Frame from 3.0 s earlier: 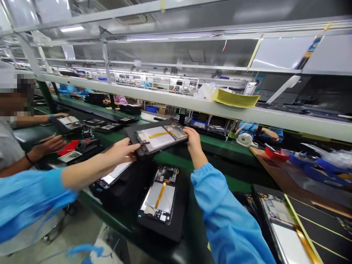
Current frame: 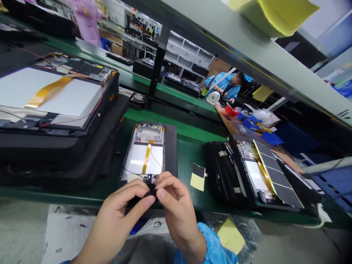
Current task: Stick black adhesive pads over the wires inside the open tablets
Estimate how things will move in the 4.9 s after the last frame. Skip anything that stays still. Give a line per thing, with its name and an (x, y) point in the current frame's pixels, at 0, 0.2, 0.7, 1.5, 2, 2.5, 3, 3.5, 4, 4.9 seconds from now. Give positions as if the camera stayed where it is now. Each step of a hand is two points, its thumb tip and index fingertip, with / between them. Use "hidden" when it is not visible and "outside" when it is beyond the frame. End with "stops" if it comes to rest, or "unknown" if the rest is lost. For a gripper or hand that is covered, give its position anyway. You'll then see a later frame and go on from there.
black adhesive pad: (152, 190) (193, 169) hidden hidden hidden hidden hidden hidden hidden hidden
left hand: (152, 194)/(149, 205) (143, 190)/(142, 202) (163, 167)/(170, 162) (165, 148)/(171, 148) (163, 155)/(169, 153) (158, 157)/(169, 157) (160, 155)/(168, 152) (160, 153)/(168, 150) stops
right hand: (156, 192)/(157, 192) (196, 171)/(193, 169) (177, 169)/(172, 165) (166, 170)/(159, 166) (167, 174)/(160, 168) (168, 173)/(159, 166) (172, 173)/(163, 168) (168, 174)/(160, 165) (166, 177)/(161, 164) (166, 174)/(160, 160)

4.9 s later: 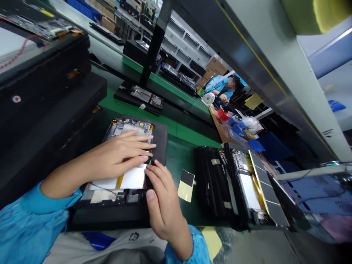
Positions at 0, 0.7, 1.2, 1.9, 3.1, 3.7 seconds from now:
left hand: (146, 159)/(155, 155) (149, 155)/(156, 150) (145, 159)/(153, 157) (147, 159)/(155, 154) (147, 149)/(155, 146) (147, 149)/(154, 145)
right hand: (148, 192)/(143, 170) (161, 160)/(153, 158) (151, 184)/(140, 180) (150, 185)/(140, 181) (150, 157)/(144, 155) (147, 170)/(141, 166)

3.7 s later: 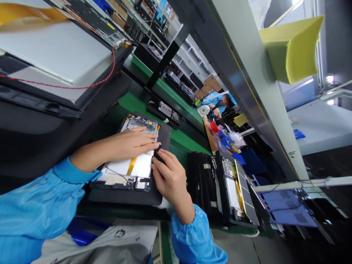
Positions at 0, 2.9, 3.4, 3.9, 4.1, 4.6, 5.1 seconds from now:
open tablet on black foam mat with white tape scraps: (168, 112) hidden (170, 139) (154, 144) stops
black adhesive pad: hidden hidden (81, 223) (95, 195) (101, 181) (111, 159) (189, 166)

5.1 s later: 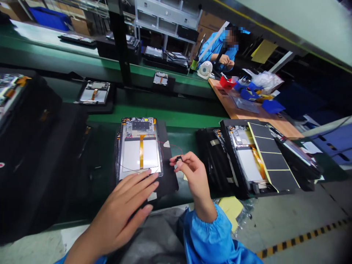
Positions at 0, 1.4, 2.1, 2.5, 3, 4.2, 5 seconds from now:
left hand: (148, 203)/(159, 184) (137, 185)/(151, 170) (147, 183)/(154, 169) (141, 189)/(150, 177) (146, 184)/(153, 172) (148, 183)/(145, 188) (143, 179)/(149, 170)
right hand: (174, 161)/(178, 165) (152, 172)/(149, 174) (158, 172)/(150, 169) (157, 172)/(150, 171) (156, 173)/(152, 171) (157, 165)/(160, 172) (158, 166)/(151, 168)

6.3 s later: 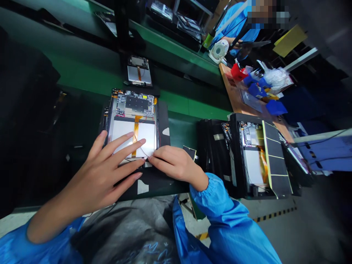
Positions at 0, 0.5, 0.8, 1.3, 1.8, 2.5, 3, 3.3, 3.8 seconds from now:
left hand: (134, 169)/(145, 162) (136, 167)/(147, 161) (136, 169)/(148, 162) (135, 167)/(149, 162) (135, 163)/(150, 159) (148, 152)/(157, 153) (144, 158)/(158, 157) (136, 165)/(153, 163) (137, 165)/(154, 161)
right hand: (154, 161)/(150, 160) (156, 160)/(152, 159) (160, 164)/(153, 161) (160, 170)/(151, 162) (149, 171)/(147, 159) (149, 157)/(155, 146) (158, 151)/(156, 148) (157, 149)/(157, 142) (159, 152)/(156, 148)

